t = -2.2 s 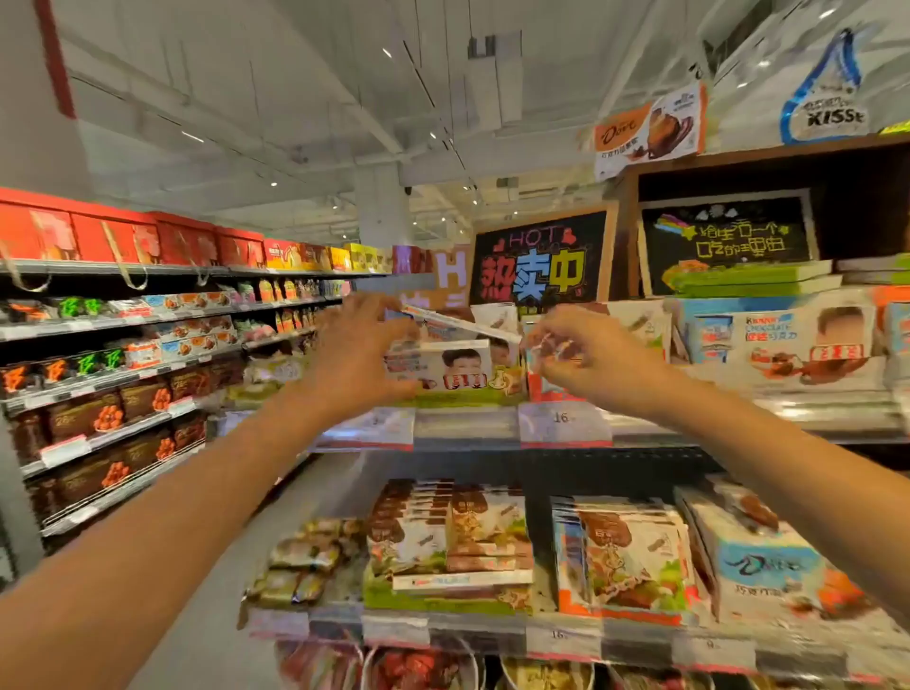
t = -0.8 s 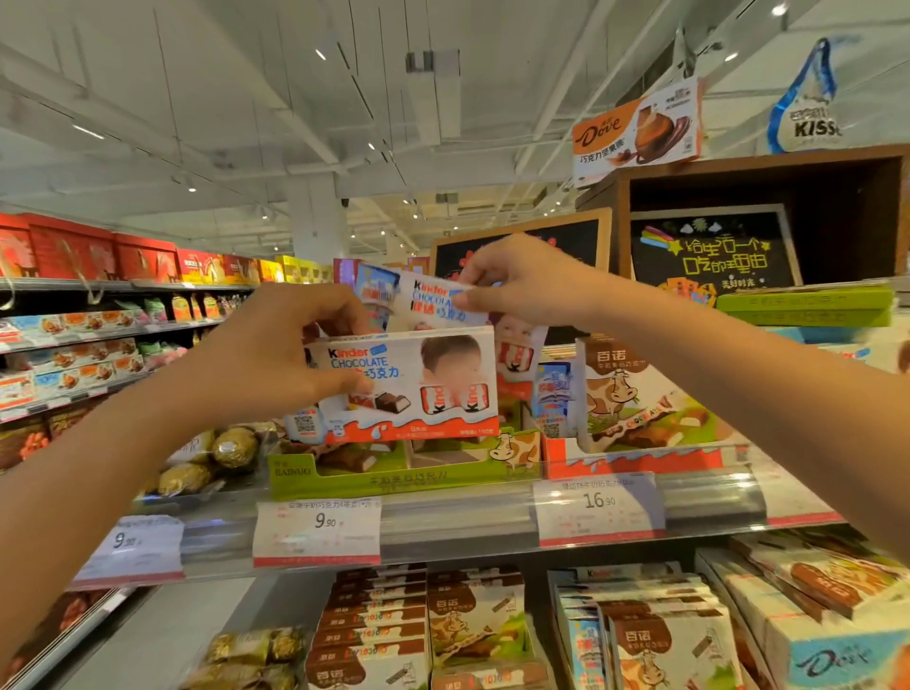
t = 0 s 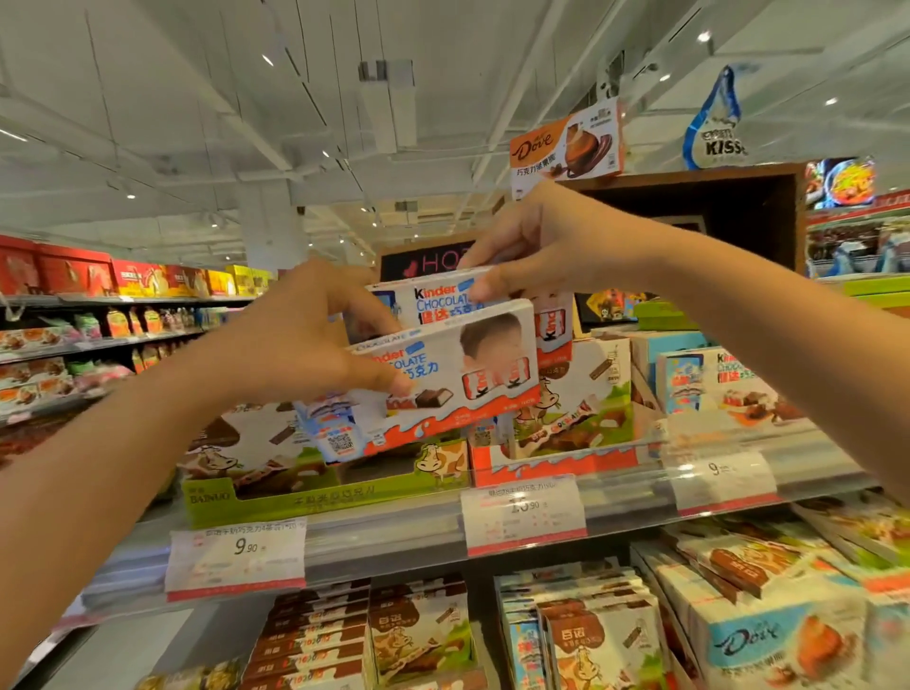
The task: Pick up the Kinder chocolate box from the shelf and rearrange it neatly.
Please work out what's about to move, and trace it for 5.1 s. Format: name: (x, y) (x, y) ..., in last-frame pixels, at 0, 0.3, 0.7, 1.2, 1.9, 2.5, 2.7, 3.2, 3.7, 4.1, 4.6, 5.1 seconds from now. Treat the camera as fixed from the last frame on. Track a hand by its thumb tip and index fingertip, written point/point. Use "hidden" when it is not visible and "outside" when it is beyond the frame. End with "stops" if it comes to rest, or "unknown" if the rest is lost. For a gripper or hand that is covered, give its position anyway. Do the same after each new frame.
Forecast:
white and red Kinder chocolate box: (422, 381) (456, 371) (482, 427) (437, 541) (375, 566) (386, 552) (392, 544) (399, 529) (457, 470) (512, 439) (470, 465) (469, 457)
white and red Kinder chocolate box: (462, 310) (477, 307) (532, 374) (482, 487) (425, 508) (437, 496) (445, 487) (448, 470) (493, 406) (564, 357) (545, 368) (555, 376)
brown, white and green Bino chocolate box: (572, 398) (572, 398) (573, 349) (506, 316) (408, 361) (384, 375) (385, 373) (387, 391) (407, 365) hidden hidden hidden
left hand: (420, 384)/(424, 347) (422, 389)/(430, 344) (456, 457)/(476, 387) (409, 536)/(436, 509) (349, 576)/(381, 538) (359, 554)/(401, 513) (367, 549)/(402, 510) (384, 544)/(407, 515) (448, 481)/(455, 451) (503, 451)/(502, 417) (472, 461)/(478, 429) (468, 452)/(475, 429)
right hand: (475, 292)/(450, 280) (527, 281)/(511, 301) (548, 361)/(540, 352) (491, 298)/(475, 263) (382, 348)/(372, 310) (359, 353)/(351, 319) (361, 347)/(347, 312) (378, 388)/(354, 345) (491, 391)/(456, 376) (543, 330)/(516, 330) (531, 338)/(512, 338) (545, 353)/(513, 344)

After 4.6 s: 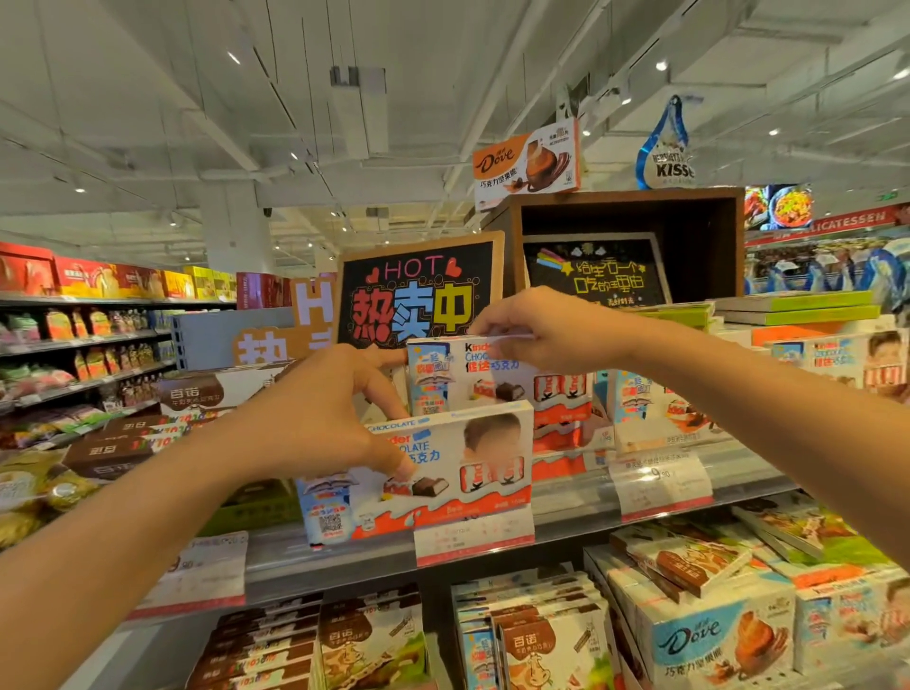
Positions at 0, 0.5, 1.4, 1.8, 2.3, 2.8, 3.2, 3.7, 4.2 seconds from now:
white and red Kinder chocolate box: (417, 474) (417, 466) (437, 439) (529, 295) (520, 272) (493, 319) (498, 359) (506, 370) (514, 367)
white and red Kinder chocolate box: (498, 377) (507, 385) (541, 417) (541, 417) (529, 413) (536, 415) (514, 414) (512, 415) (523, 426)
left hand: (421, 470)/(427, 438) (418, 461)/(425, 438) (434, 428)/(443, 405) (450, 399)/(428, 360) (463, 424)/(463, 393) (489, 426)/(470, 390) (448, 412)/(446, 360) (463, 412)/(468, 377) (626, 348)/(569, 312)
right hand: (485, 347)/(467, 347) (499, 362)/(468, 353) (438, 399)/(409, 371) (542, 269)/(525, 250) (543, 261)/(536, 241) (513, 307)/(500, 290) (526, 336)/(484, 320) (514, 349)/(495, 369) (670, 226)/(644, 228)

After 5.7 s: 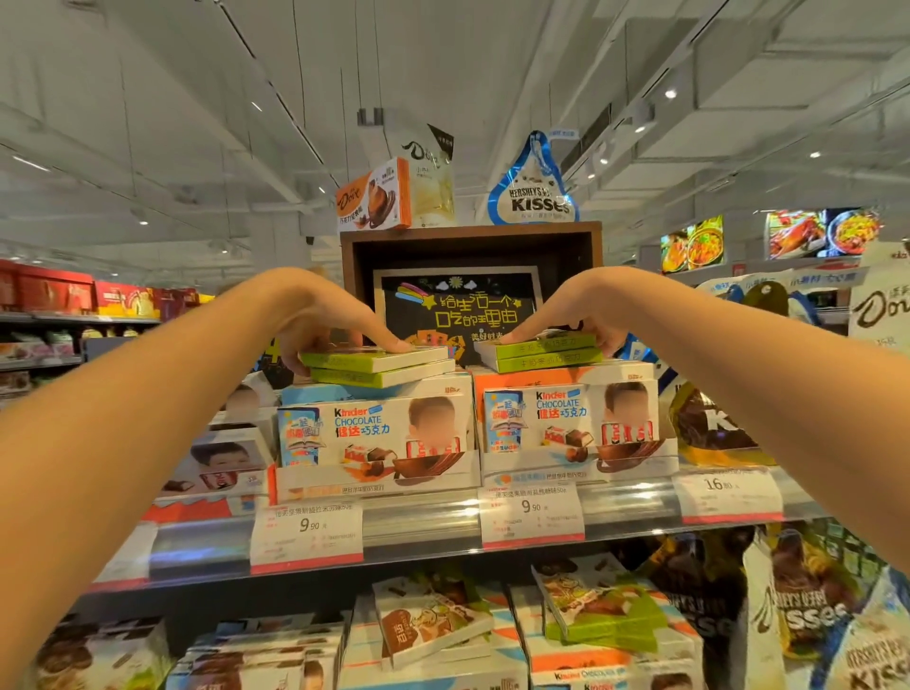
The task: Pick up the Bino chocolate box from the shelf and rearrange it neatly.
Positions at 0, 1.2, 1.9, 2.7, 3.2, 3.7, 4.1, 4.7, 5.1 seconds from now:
stack of green and white Bino chocolate boxes: (378, 366) (148, 268) outside outside outside outside outside outside outside
stack of green and white Bino chocolate boxes: (540, 351) (367, 296) (21, 299) (4, 375) outside outside stops
left hand: (411, 359)/(365, 366) (126, 242)/(136, 257) outside outside outside outside outside outside outside
right hand: (498, 345)/(550, 331) (385, 286)/(390, 286) (54, 311)/(83, 238) (27, 394)/(44, 354) (16, 370)/outside outside outside outside outside

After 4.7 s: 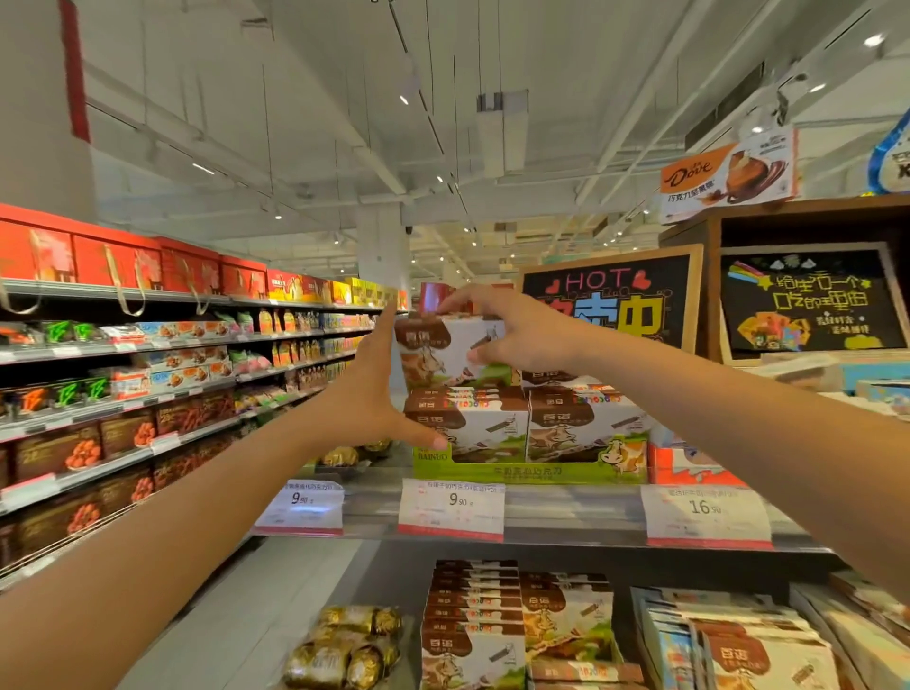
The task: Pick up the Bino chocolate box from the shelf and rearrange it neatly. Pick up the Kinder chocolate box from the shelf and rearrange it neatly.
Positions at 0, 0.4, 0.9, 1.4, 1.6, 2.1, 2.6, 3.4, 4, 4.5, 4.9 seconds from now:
stack of green and white Bino chocolate boxes: (452, 356) (466, 357) (470, 351) (460, 365) (465, 358) hidden hidden hidden hidden hidden hidden
white and red Kinder chocolate box: outside outside outside outside outside outside outside outside outside outside (764, 482)
left hand: (453, 434)/(399, 294) (450, 433)/(445, 309) (454, 406)/(463, 322) (451, 420)/(450, 352) (456, 419)/(453, 342) (644, 349)/(615, 316) outside outside outside outside/(890, 389) (861, 498)/(760, 467)
right hand: (462, 353)/(435, 307) (477, 342)/(448, 312) (494, 333)/(477, 327) (476, 345)/(454, 338) (481, 350)/(459, 317) (745, 285)/(716, 280) outside outside outside outside outside

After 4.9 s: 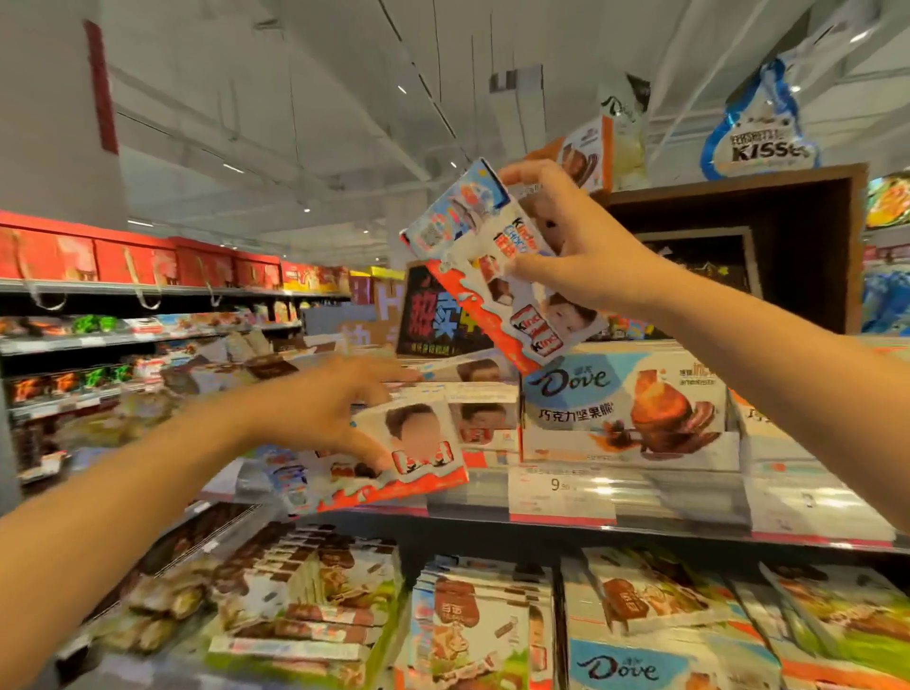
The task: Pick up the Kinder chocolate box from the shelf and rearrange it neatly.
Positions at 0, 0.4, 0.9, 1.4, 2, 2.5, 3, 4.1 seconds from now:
white and red Kinder chocolate box: (363, 455) (350, 468) (351, 452) (349, 446) (364, 435) (434, 330) (458, 290) (413, 344)
white and red Kinder chocolate box: (500, 267) (427, 290) (433, 316) (445, 357) (430, 368) stops
left hand: (401, 468)/(402, 445) (374, 489)/(363, 451) (385, 464)/(384, 444) (390, 459)/(394, 444) (408, 431)/(397, 425) (378, 424)/(398, 343) (395, 425)/(404, 370) (400, 426)/(412, 319)
right hand: (503, 262)/(495, 186) (431, 281)/(414, 209) (440, 311)/(413, 250) (428, 362)/(392, 324) (386, 336)/(381, 332) (465, 288)/(451, 258) (492, 248)/(494, 222) (461, 333)/(465, 330)

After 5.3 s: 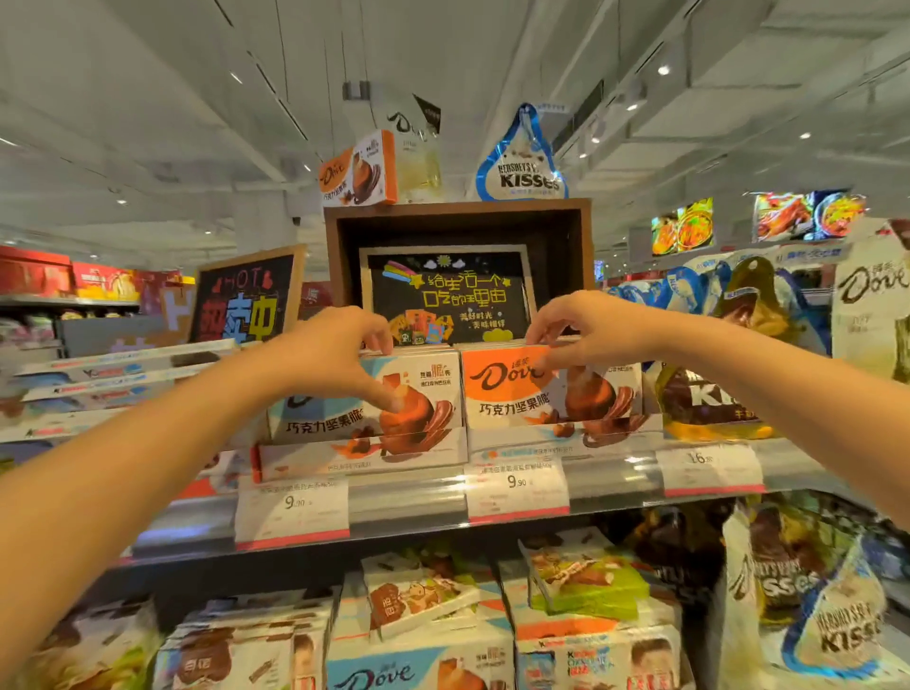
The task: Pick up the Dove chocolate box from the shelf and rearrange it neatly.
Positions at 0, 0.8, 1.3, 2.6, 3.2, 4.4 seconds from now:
blue and white Dove chocolate box: (367, 401) (363, 365) (309, 279) (347, 330) (519, 321) (552, 391)
orange and white Dove chocolate box: (552, 391) (551, 379) (541, 304) (360, 397) stops
left hand: (408, 406)/(398, 357) (395, 364)/(375, 316) (339, 268)/(312, 218) (371, 322)/(354, 279) (467, 322)/(462, 295) (417, 391)/(438, 350)
right hand: (530, 364)/(526, 350) (521, 371)/(519, 339) (502, 302)/(496, 266) (408, 226)/(384, 266) (581, 282)/(564, 263) (530, 369)/(513, 347)

